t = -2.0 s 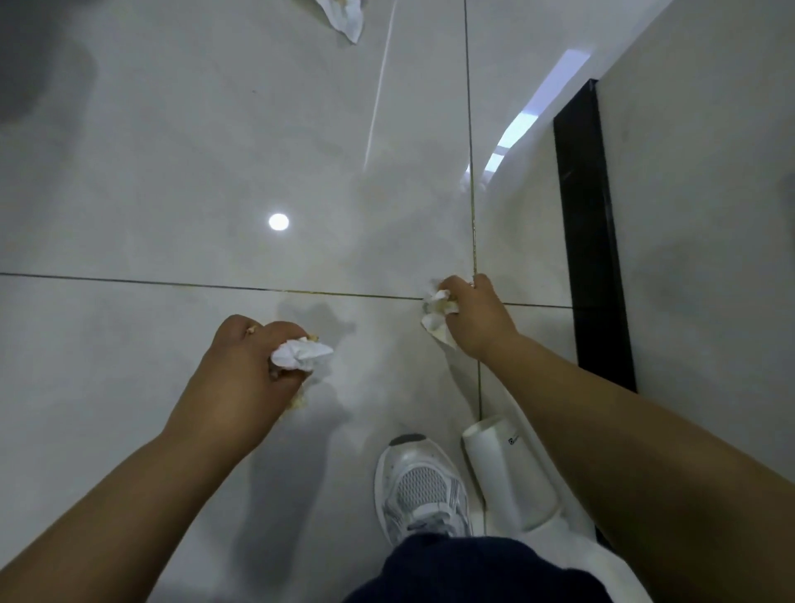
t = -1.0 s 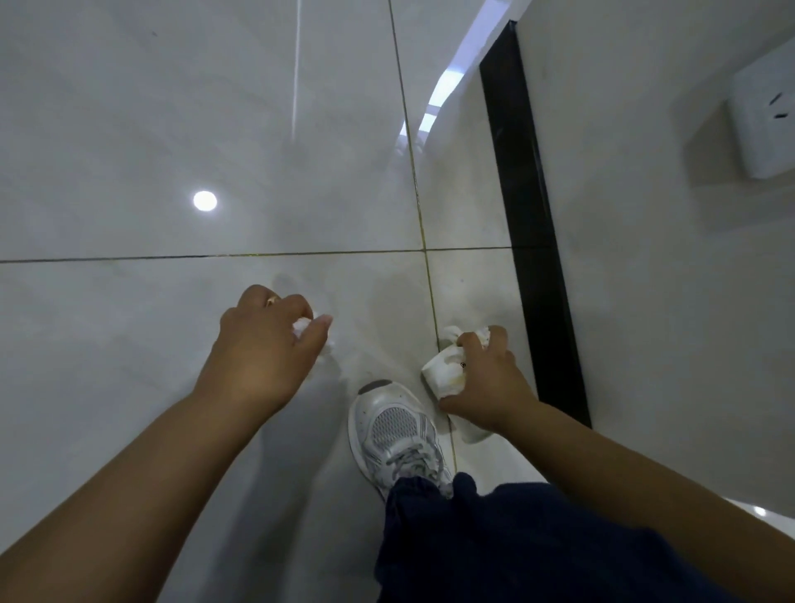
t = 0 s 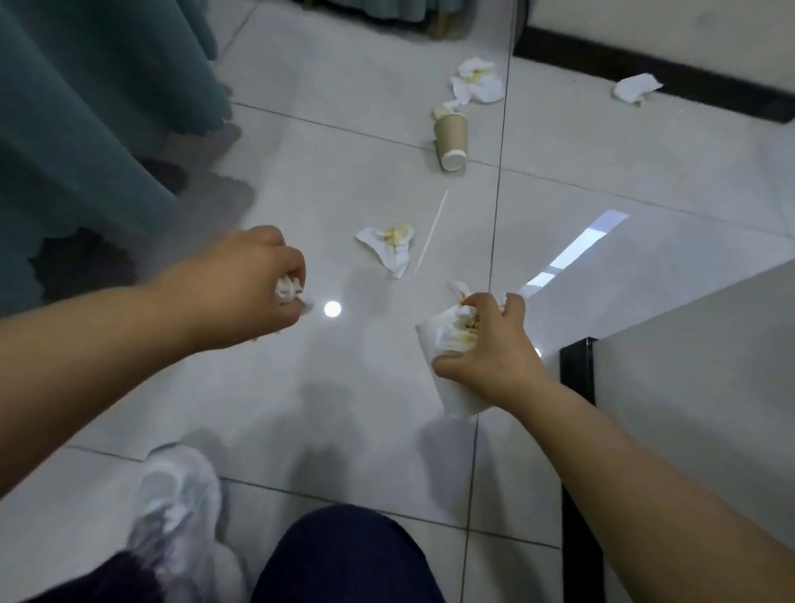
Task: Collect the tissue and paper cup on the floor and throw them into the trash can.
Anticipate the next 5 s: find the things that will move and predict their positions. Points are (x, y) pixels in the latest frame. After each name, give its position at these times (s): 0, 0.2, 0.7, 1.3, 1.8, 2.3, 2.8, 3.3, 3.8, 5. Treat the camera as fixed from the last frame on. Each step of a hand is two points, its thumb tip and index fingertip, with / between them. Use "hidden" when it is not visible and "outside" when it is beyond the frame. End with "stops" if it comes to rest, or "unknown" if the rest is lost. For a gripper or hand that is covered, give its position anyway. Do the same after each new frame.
white paper cup: (450, 370) (447, 313) (446, 140) (452, 169) (437, 158) (422, 140) (432, 120) (421, 109) (414, 101) (420, 108)
brown paper cup: (452, 140) (452, 140) (452, 140) (452, 140) (452, 140) (452, 140) (452, 140) (451, 156) (461, 97) (414, 151)
crumpled white tissue wad: (292, 292) (319, 240) hidden hidden hidden hidden hidden hidden hidden hidden
crumpled stained tissue: (463, 322) (463, 281) (464, 151) (465, 173) (449, 165) (461, 154) (464, 127) (458, 122) (479, 95) (461, 118)
stained white tissue: (389, 246) (389, 246) (389, 246) (393, 258) (401, 196) (407, 180) (413, 163) (396, 158) (389, 153) (397, 153)
left hand: (318, 302)/(304, 293) (344, 254)/(330, 237) (350, 194)/(366, 181) (393, 252)/(418, 245) (395, 189)/(406, 186) (424, 179)/(414, 168) (419, 132)/(417, 140) (409, 122)/(401, 134) (401, 125)/(393, 132) (399, 121)/(398, 127)
right hand: (434, 360)/(462, 301) (438, 311)/(465, 263) (441, 172)/(471, 142) (447, 186)/(468, 166) (431, 176)/(450, 159) (449, 153)/(459, 156) (454, 129)/(468, 110) (456, 127)/(460, 121) (471, 95)/(468, 94) (452, 117)/(454, 117)

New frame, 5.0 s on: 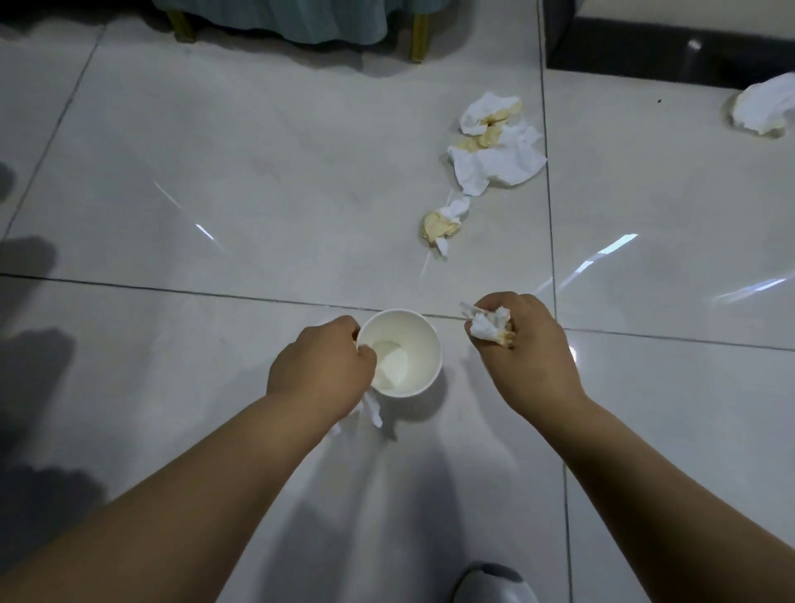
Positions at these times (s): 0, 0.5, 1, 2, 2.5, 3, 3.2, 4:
white paper cup: (399, 358) (403, 165) (381, 125) (411, 117) (409, 122) (425, 145) (440, 156) hidden
brown paper cup: (399, 353) (400, 166) (380, 126) (410, 119) (409, 125) (424, 147) (439, 159) hidden
crumpled stained tissue: (491, 324) (535, 196) (433, 218) hidden hidden hidden hidden hidden
stained white tissue: (363, 410) (336, 224) (338, 157) (379, 144) (382, 148) (397, 173) (409, 183) hidden
small yellow-stained tissue: (443, 225) (443, 225) (446, 209) hidden hidden hidden hidden hidden
large stained tissue: (497, 144) (497, 144) (497, 144) (497, 144) (482, 156) (488, 204) (499, 217) outside
left hand: (358, 341)/(359, 340) (356, 110)/(353, 102) (350, 76)/(355, 85) (385, 78)/(389, 86) (383, 85)/(387, 91) (398, 110)/(403, 111) (417, 116)/(420, 121) unknown
right hand: (471, 320)/(476, 324) (517, 193)/(515, 191) (447, 220)/(429, 179) (456, 174)/(473, 93) (461, 157)/(492, 98) (482, 201)/(490, 171) (502, 207)/(509, 179) unknown

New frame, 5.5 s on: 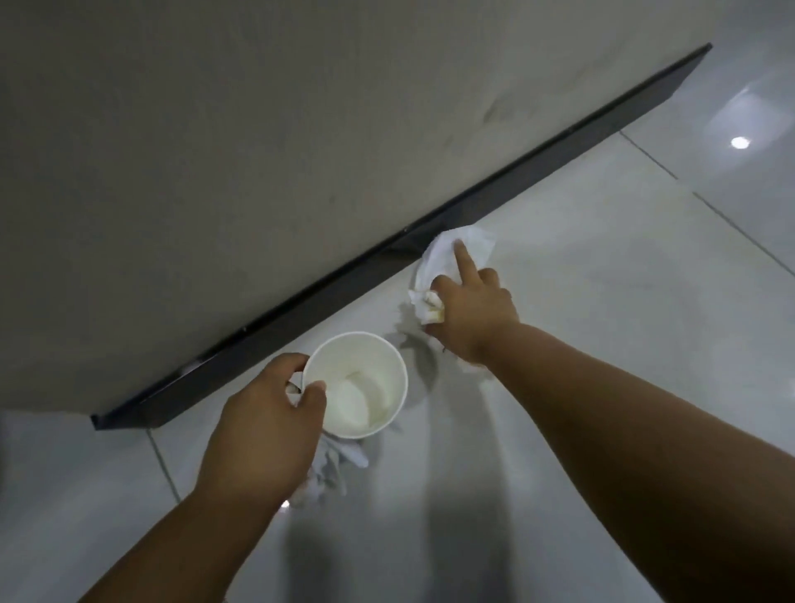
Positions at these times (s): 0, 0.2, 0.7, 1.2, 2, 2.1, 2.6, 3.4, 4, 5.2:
white paper cup: (355, 388) (367, 378) outside hidden hidden hidden hidden hidden hidden hidden
brown paper cup: (355, 384) (367, 375) outside hidden hidden hidden hidden hidden hidden hidden
stained white tissue: (328, 464) (337, 451) outside hidden hidden hidden hidden hidden hidden hidden
large stained tissue: (429, 307) (431, 315) (646, 485) hidden hidden hidden hidden hidden hidden hidden
white tissue with stained edge: (452, 254) (445, 270) (619, 407) hidden hidden hidden hidden hidden hidden hidden
left hand: (316, 374)/(322, 360) (330, 363)/(336, 350) (395, 559)/(428, 544) unknown
right hand: (419, 319)/(429, 276) (428, 327)/(434, 285) (630, 513)/(613, 404) unknown

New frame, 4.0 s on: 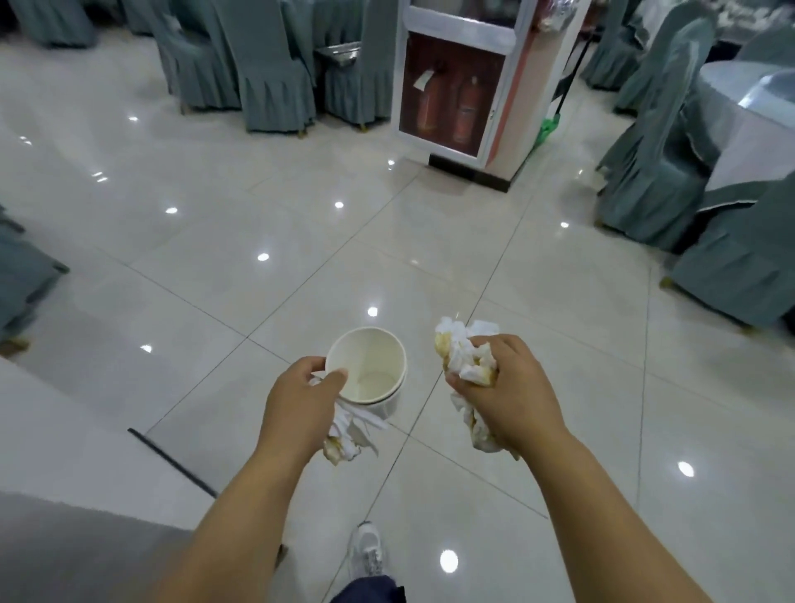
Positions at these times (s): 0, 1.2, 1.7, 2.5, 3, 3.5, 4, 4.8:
white paper cup: (373, 398) (218, 129) (141, 60) (49, 10) outside outside outside outside
brown paper cup: (366, 366) (199, 116) (121, 45) outside outside outside outside outside
stained white tissue: (349, 431) (217, 142) (139, 69) (49, 18) outside outside outside outside
large stained tissue: (468, 354) (266, 84) (183, 33) outside outside outside outside outside
left hand: (340, 366)/(340, 364) (188, 116)/(186, 120) (109, 43)/(107, 48) outside/(19, 1) outside outside outside outside
right hand: (450, 371)/(464, 352) (263, 97)/(263, 85) (177, 39)/(182, 40) outside outside outside outside outside

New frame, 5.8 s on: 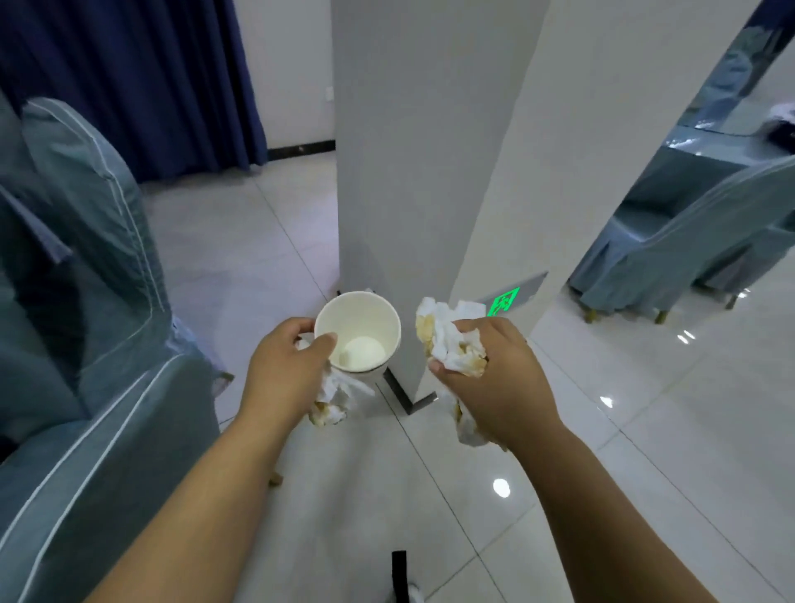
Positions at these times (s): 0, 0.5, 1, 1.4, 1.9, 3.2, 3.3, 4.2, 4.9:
white paper cup: (363, 366) (298, 235) (253, 183) (238, 147) (237, 115) (347, 172) (353, 181) (383, 227) (383, 227)
brown paper cup: (358, 331) (296, 225) (249, 173) (235, 137) (234, 107) (348, 168) (353, 177) (388, 226) (388, 226)
stained white tissue: (337, 397) (287, 250) (237, 181) (227, 134) (220, 99) hidden hidden hidden hidden
large stained tissue: (451, 338) (345, 199) (285, 146) (266, 115) (264, 92) (363, 157) (367, 168) (379, 207) hidden
left hand: (327, 329)/(326, 323) (270, 207)/(270, 203) (221, 148)/(222, 147) (211, 111)/(214, 110) (211, 79)/(215, 80) (349, 138)/(351, 143) (356, 148)/(358, 153) (377, 192)/(379, 197) (351, 136)/(351, 139)
right hand: (432, 366)/(447, 336) (337, 210)/(344, 191) (279, 156)/(284, 145) (264, 123)/(265, 113) (260, 95)/(265, 92) (356, 154)/(368, 159) (360, 165)/(372, 170) (376, 204)/(385, 209) (348, 142)/(352, 147)

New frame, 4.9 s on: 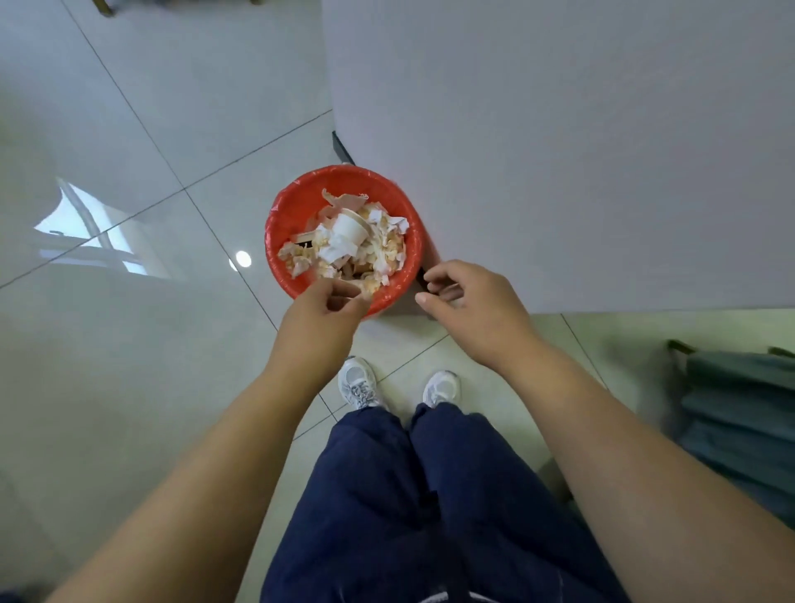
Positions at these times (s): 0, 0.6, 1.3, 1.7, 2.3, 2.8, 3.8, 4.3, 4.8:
left hand: (366, 287)/(363, 287) outside/(782, 493) outside outside outside outside outside outside outside
right hand: (416, 293)/(418, 278) outside outside outside outside outside outside outside outside

